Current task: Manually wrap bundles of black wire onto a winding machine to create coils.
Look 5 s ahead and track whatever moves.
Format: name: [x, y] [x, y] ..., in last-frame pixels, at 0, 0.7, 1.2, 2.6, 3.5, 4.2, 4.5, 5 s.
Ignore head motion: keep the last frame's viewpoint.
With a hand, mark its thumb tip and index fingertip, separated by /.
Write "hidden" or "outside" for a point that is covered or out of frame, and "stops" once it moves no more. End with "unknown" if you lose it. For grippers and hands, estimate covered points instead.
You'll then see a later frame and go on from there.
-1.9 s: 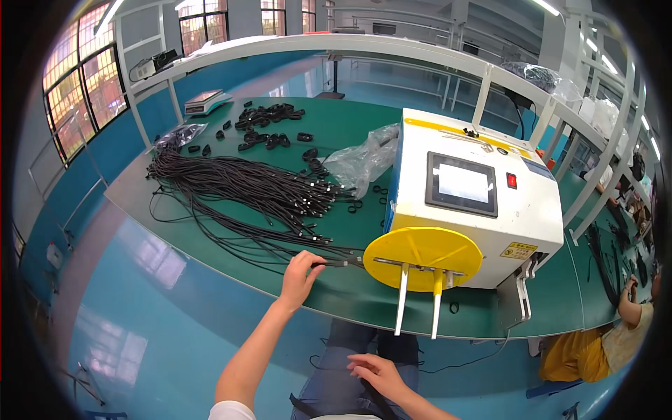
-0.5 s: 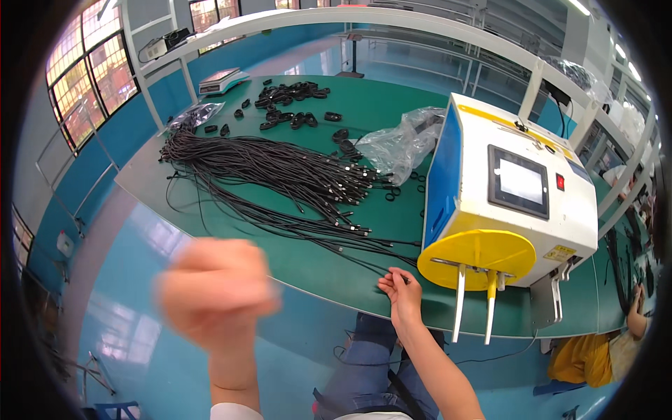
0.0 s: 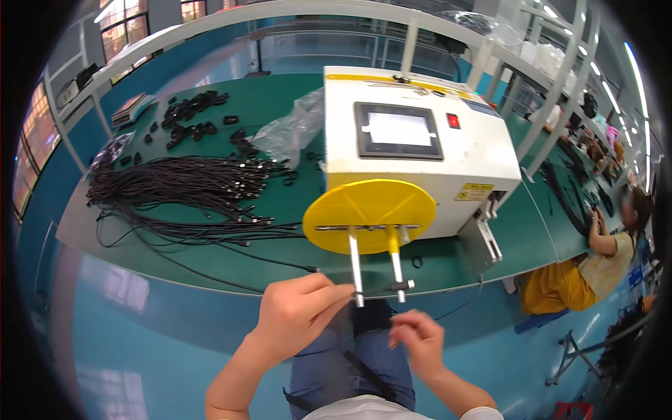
black cable: [370, 291] [380, 243] [362, 229] [339, 247] [325, 249] [360, 267] [374, 277] [376, 269]
left hand: [342, 300]/[348, 292] [368, 245]/[368, 239] [331, 235]/[331, 229] [291, 264]/[295, 257] [274, 266]/[277, 260] [294, 287]/[300, 276] [331, 297]/[340, 284] [373, 300]/[386, 286]
right hand: [390, 335]/[386, 317] [404, 256]/[409, 253] [396, 249]/[401, 247] [415, 251]/[416, 248] [406, 268]/[407, 266] [403, 272]/[404, 270] [404, 276]/[405, 274] [406, 286]/[403, 284]

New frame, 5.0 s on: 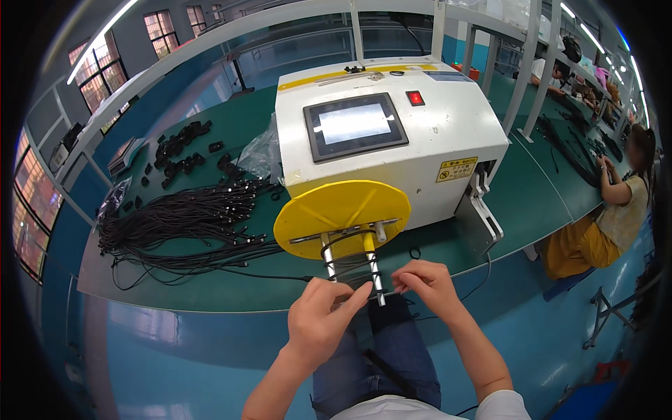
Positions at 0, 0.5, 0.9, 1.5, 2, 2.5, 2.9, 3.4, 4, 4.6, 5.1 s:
black cable: [353, 271] [356, 274] [355, 272] [355, 274] [355, 276] [387, 284] [375, 256] [375, 263] [375, 278] [348, 344] [338, 353]
left hand: [356, 303]/[365, 288] [354, 300]/[358, 287] [355, 296]/[357, 285] [347, 318]/[355, 304] [347, 315]/[336, 303] [383, 295]/[386, 242] [356, 276]/[354, 230] [357, 272]/[355, 235] [360, 283]/[360, 256] [365, 355]/[357, 326] [358, 364]/[364, 332]
right hand: [399, 281]/[396, 279] [391, 294]/[388, 285] [386, 294]/[387, 286] [391, 294]/[392, 293] [387, 293]/[391, 291] [389, 292]/[394, 292] [391, 251]/[389, 247] [368, 251]/[365, 242] [372, 277]/[366, 268] [366, 343]/[363, 341] [346, 350]/[348, 350]

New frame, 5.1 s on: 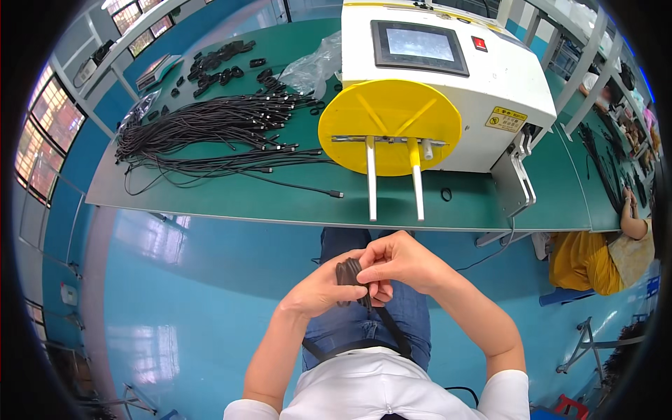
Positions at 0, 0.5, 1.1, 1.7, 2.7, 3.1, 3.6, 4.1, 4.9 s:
black cable: [352, 276] [343, 272] [357, 361] [360, 326] [356, 347] [359, 344] [366, 340] [372, 331] [380, 319]
left hand: [372, 292]/[383, 259] [369, 283]/[370, 242] [375, 372]/[384, 353] [377, 343]/[369, 327] [374, 363]/[380, 328] [378, 362]/[384, 326] [380, 363]/[385, 326] [380, 351]/[386, 317] [376, 341]/[377, 299]
right hand: [362, 274]/[362, 275] [350, 278]/[353, 279] [356, 363]/[342, 347] [377, 330]/[375, 315] [359, 349]/[363, 353] [359, 356]/[362, 357] [363, 353]/[360, 351] [376, 337]/[371, 337] [385, 315]/[379, 318]

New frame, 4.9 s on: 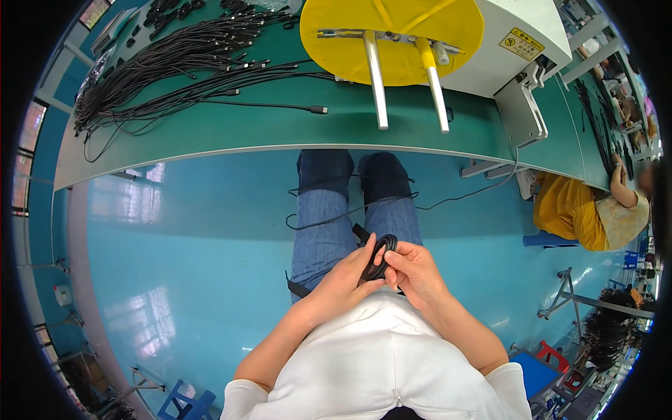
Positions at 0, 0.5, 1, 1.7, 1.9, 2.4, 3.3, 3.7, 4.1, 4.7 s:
black cable: [379, 257] [385, 251] [389, 241] [389, 248] [380, 249] [373, 259] [350, 248] [363, 266] [367, 257] [384, 171]
left hand: [376, 283]/[374, 234] [376, 265]/[378, 235] [371, 247]/[368, 247] [401, 285]/[394, 192] [397, 289]/[396, 210] [382, 269]/[376, 249] [369, 255]/[366, 241] [383, 274]/[384, 262] [395, 271]/[383, 266] [405, 181]/[397, 181]
right hand: [386, 253]/[379, 256] [391, 246]/[383, 250] [394, 234]/[384, 236] [382, 257]/[375, 253] [377, 261]/[370, 256] [388, 254]/[383, 242] [393, 228]/[383, 210] [376, 260]/[360, 242] [393, 244]/[383, 226] [444, 124]/[447, 121]

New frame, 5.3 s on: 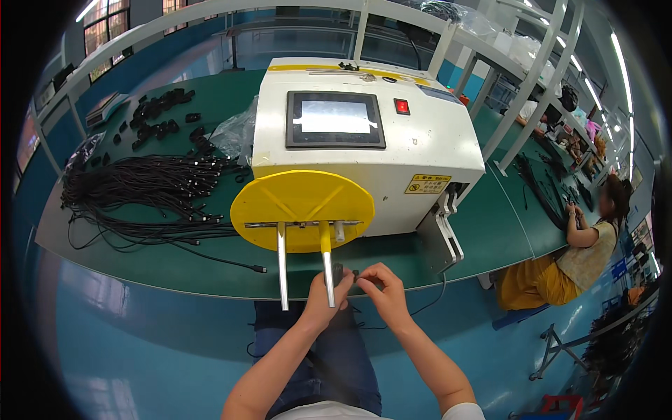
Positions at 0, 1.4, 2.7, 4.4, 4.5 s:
black cable: [337, 276] [328, 309] [321, 327] [331, 327] [331, 327]
small black band: [356, 275] [347, 298] hidden hidden hidden
left hand: [352, 275]/[350, 277] [345, 314]/[342, 310] [318, 330]/[316, 314] [324, 339]/[320, 308] [323, 339]/[320, 309]
right hand: [360, 281]/[363, 280] [354, 286]/[353, 291] [325, 328]/[321, 331] [335, 323]/[345, 323] [334, 323]/[344, 323]

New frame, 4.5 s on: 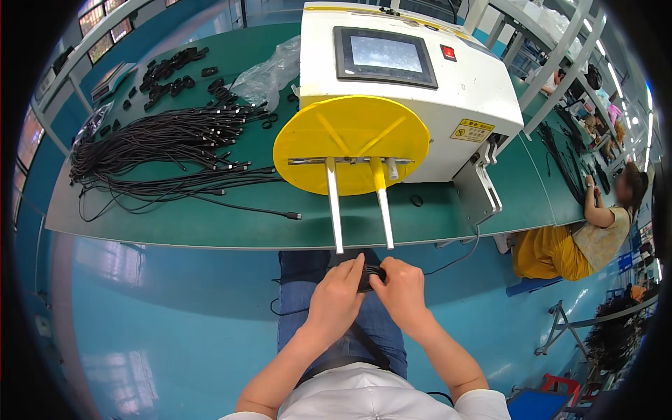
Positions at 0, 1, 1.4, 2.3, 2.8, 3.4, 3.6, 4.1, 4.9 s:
black cable: [371, 277] [358, 291] [357, 290] [348, 292] [358, 272] [361, 279] [354, 281] [352, 270] [347, 279]
left hand: [362, 290]/[361, 257] [365, 305]/[368, 259] [360, 302]/[365, 267] [368, 307]/[354, 275] [349, 287]/[343, 274] [346, 288]/[344, 285] [343, 285]/[341, 283] [348, 279]/[348, 270] [336, 270]/[354, 277]
right hand: [373, 273]/[384, 273] [375, 282]/[375, 292] [370, 285]/[371, 295] [358, 281]/[344, 275] [370, 270]/[367, 259] [370, 275]/[364, 269] [375, 271]/[362, 269] [359, 268]/[353, 254] [359, 281]/[358, 254]

